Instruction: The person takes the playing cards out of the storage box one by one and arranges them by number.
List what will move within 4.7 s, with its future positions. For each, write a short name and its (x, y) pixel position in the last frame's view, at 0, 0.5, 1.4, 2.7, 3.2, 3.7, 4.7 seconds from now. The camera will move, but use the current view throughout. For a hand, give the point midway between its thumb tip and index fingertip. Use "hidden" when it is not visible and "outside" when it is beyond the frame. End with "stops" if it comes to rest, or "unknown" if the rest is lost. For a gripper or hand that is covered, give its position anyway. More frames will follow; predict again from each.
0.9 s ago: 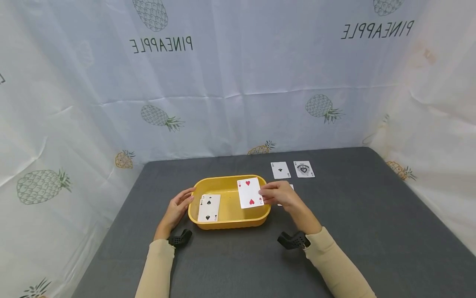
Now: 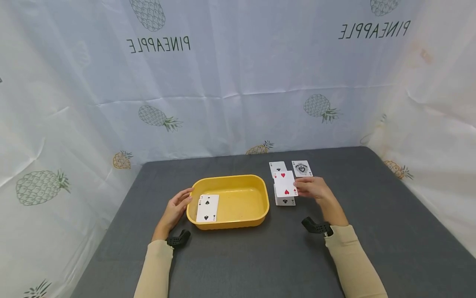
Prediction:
two of hearts playing card: (285, 184) (302, 187) (311, 192) stops
right hand: (296, 184) (313, 189) (321, 195) (326, 194) (309, 187) (280, 186) (225, 205)

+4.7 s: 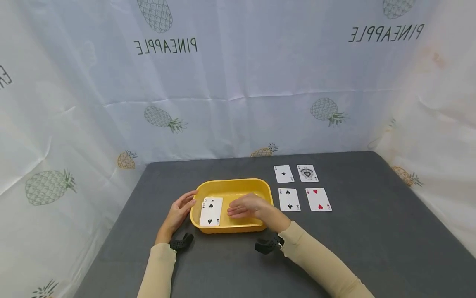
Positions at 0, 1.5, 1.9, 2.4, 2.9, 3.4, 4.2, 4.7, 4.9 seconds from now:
two of spades playing card: (210, 213) (209, 211) (210, 211) (211, 205) (229, 198) (262, 191) (306, 182) (331, 186) (336, 188)
right hand: (230, 209) (214, 215) (216, 213) (219, 206) (237, 201) (273, 193) (318, 184) (346, 188) (347, 190)

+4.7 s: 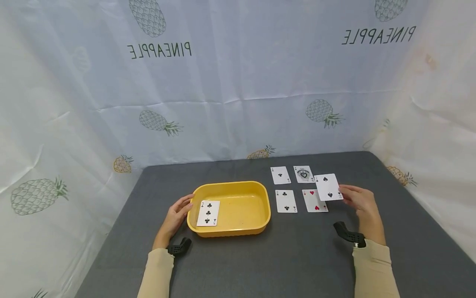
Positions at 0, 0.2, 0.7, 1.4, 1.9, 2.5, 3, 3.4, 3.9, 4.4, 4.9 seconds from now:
two of spades playing card: (328, 187) (333, 189) (346, 196) (344, 198) (347, 200) stops
right hand: (342, 189) (344, 191) (360, 200) (360, 202) (368, 205) (350, 196) (304, 191) (275, 200) (241, 213) (225, 222) (216, 218)

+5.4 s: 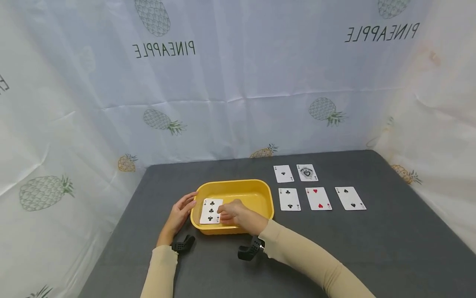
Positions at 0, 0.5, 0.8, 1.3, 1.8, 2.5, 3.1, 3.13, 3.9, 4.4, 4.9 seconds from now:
three of clubs playing card: (211, 211) (210, 210) (209, 208) (211, 208) (213, 205) (220, 205) (238, 207) (239, 207) (279, 219) (299, 227) (302, 235)
right hand: (219, 212) (217, 210) (214, 209) (216, 209) (220, 207) (227, 208) (247, 208) (248, 209) (287, 222) (307, 230) (310, 239)

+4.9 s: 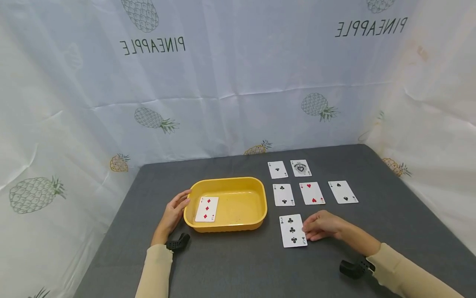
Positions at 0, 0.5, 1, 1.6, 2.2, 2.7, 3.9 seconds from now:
right hand: (303, 234) (301, 233) (302, 230) (273, 213) (233, 208) (221, 209) (211, 206)

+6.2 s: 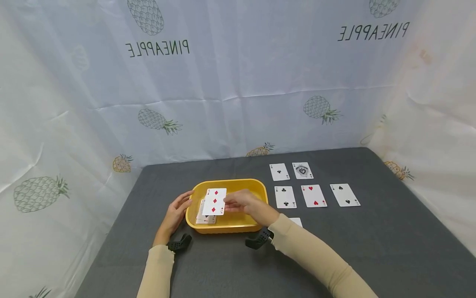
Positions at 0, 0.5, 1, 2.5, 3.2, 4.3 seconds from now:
three of diamonds playing card: (214, 202) (225, 198) (244, 202) (309, 215) (325, 227) (324, 230)
right hand: (223, 202) (235, 200) (254, 201) (320, 214) (336, 228) (335, 227)

